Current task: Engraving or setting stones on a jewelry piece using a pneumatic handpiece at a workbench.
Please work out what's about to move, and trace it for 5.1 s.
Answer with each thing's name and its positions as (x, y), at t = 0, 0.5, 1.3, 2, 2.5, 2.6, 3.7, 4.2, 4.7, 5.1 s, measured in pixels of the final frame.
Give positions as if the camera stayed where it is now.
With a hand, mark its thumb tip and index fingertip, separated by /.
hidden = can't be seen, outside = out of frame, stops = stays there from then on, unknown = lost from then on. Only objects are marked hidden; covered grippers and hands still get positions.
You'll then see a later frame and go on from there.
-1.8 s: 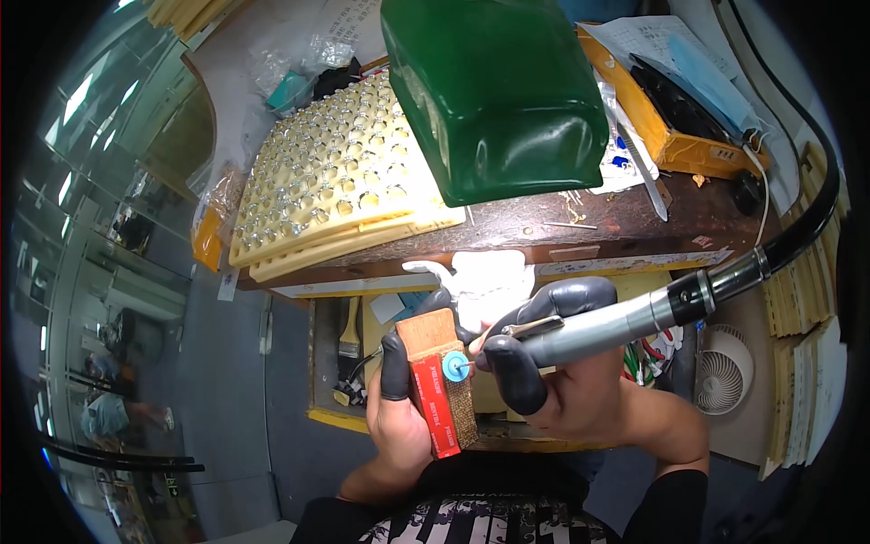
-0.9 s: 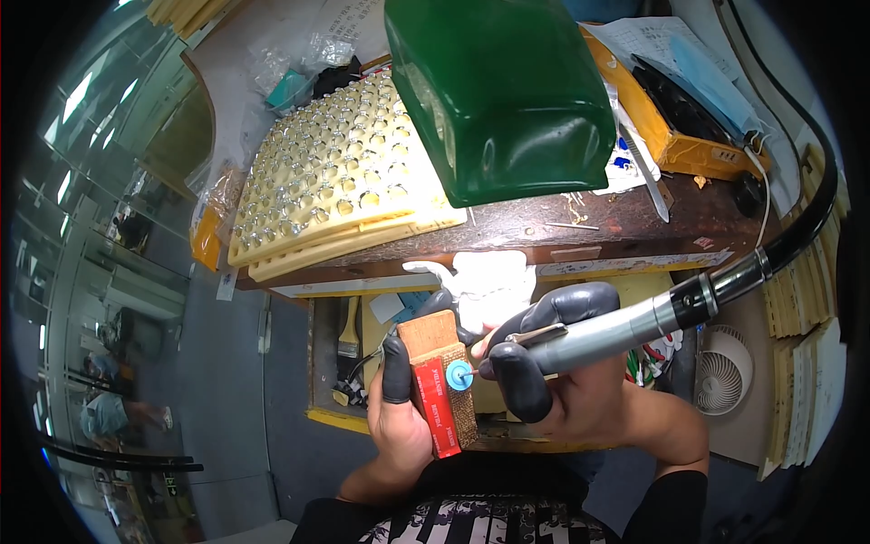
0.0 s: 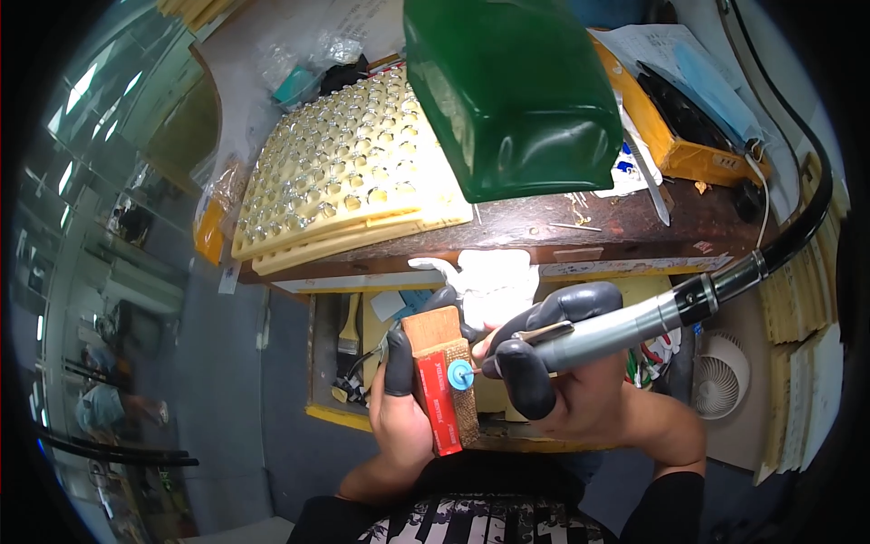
silver rotary handpiece with blue wheel: (609, 329) (602, 312) (599, 319) (597, 322) (596, 324) (596, 324) (588, 321) stops
left hand: (379, 339)/(438, 306) (393, 329)/(451, 317) (394, 326)/(443, 304) (396, 333)/(438, 305) stops
right hand: (501, 359)/(493, 351) (493, 338)/(499, 320) (494, 331)/(490, 337) (489, 329)/(488, 341) (488, 334)/(491, 341) (488, 334)/(490, 342) (479, 338)/(486, 341) stops

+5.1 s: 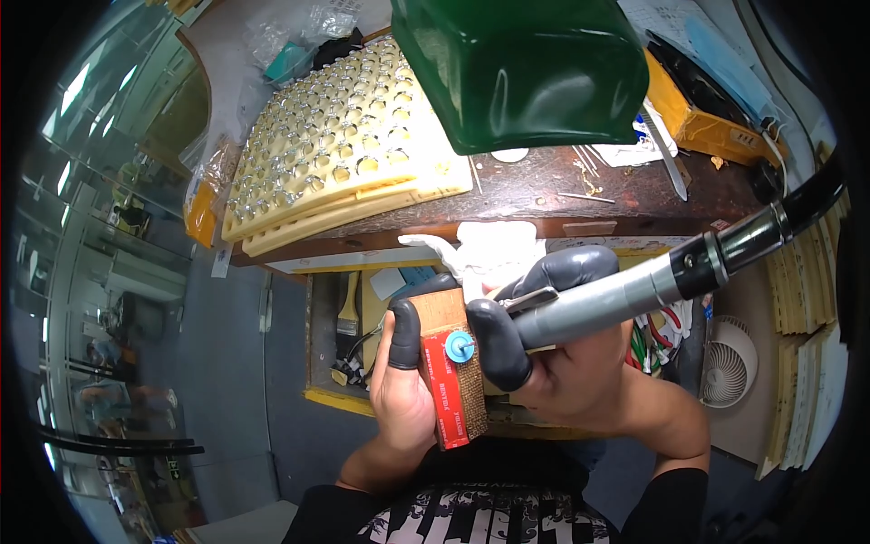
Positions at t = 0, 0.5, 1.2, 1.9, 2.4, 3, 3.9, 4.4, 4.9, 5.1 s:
silver rotary handpiece with blue wheel: (598, 299) (599, 299) (595, 300) (591, 303) (593, 301) (590, 301) (596, 300) (601, 300) (623, 302) (624, 319)
right hand: (477, 318)/(489, 319) (479, 311)/(498, 322) (474, 314)/(497, 321) (468, 318)/(495, 325) (474, 315)/(496, 318) (472, 313)/(498, 319) (481, 313)/(503, 319) (483, 318)/(490, 312) (509, 332)/(496, 332) (498, 349)/(490, 347)

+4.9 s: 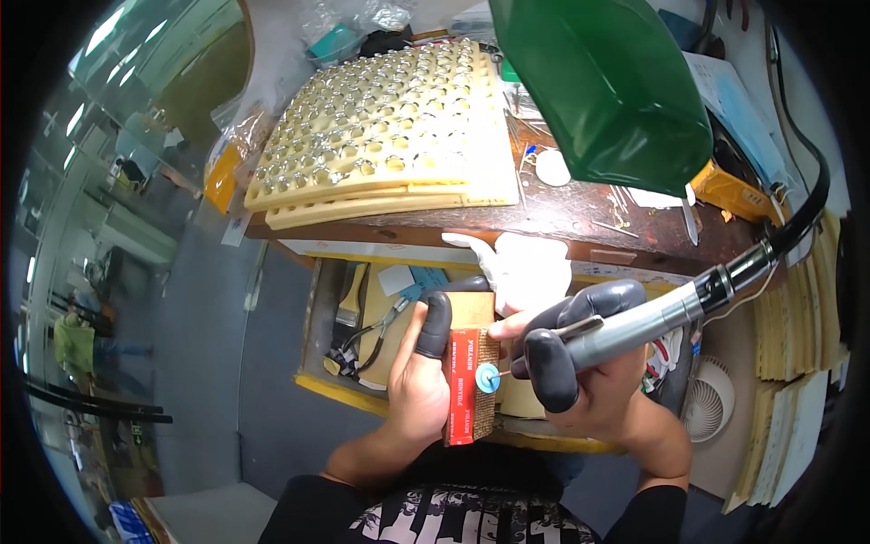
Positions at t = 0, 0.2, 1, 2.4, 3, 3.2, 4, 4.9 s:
right hand: (538, 339)/(523, 338) (526, 353)/(514, 352) (534, 347)/(517, 340) (532, 318)/(524, 309) (536, 317)/(525, 314) (532, 318)/(521, 315) (529, 314)/(521, 316) (526, 322)/(528, 326)

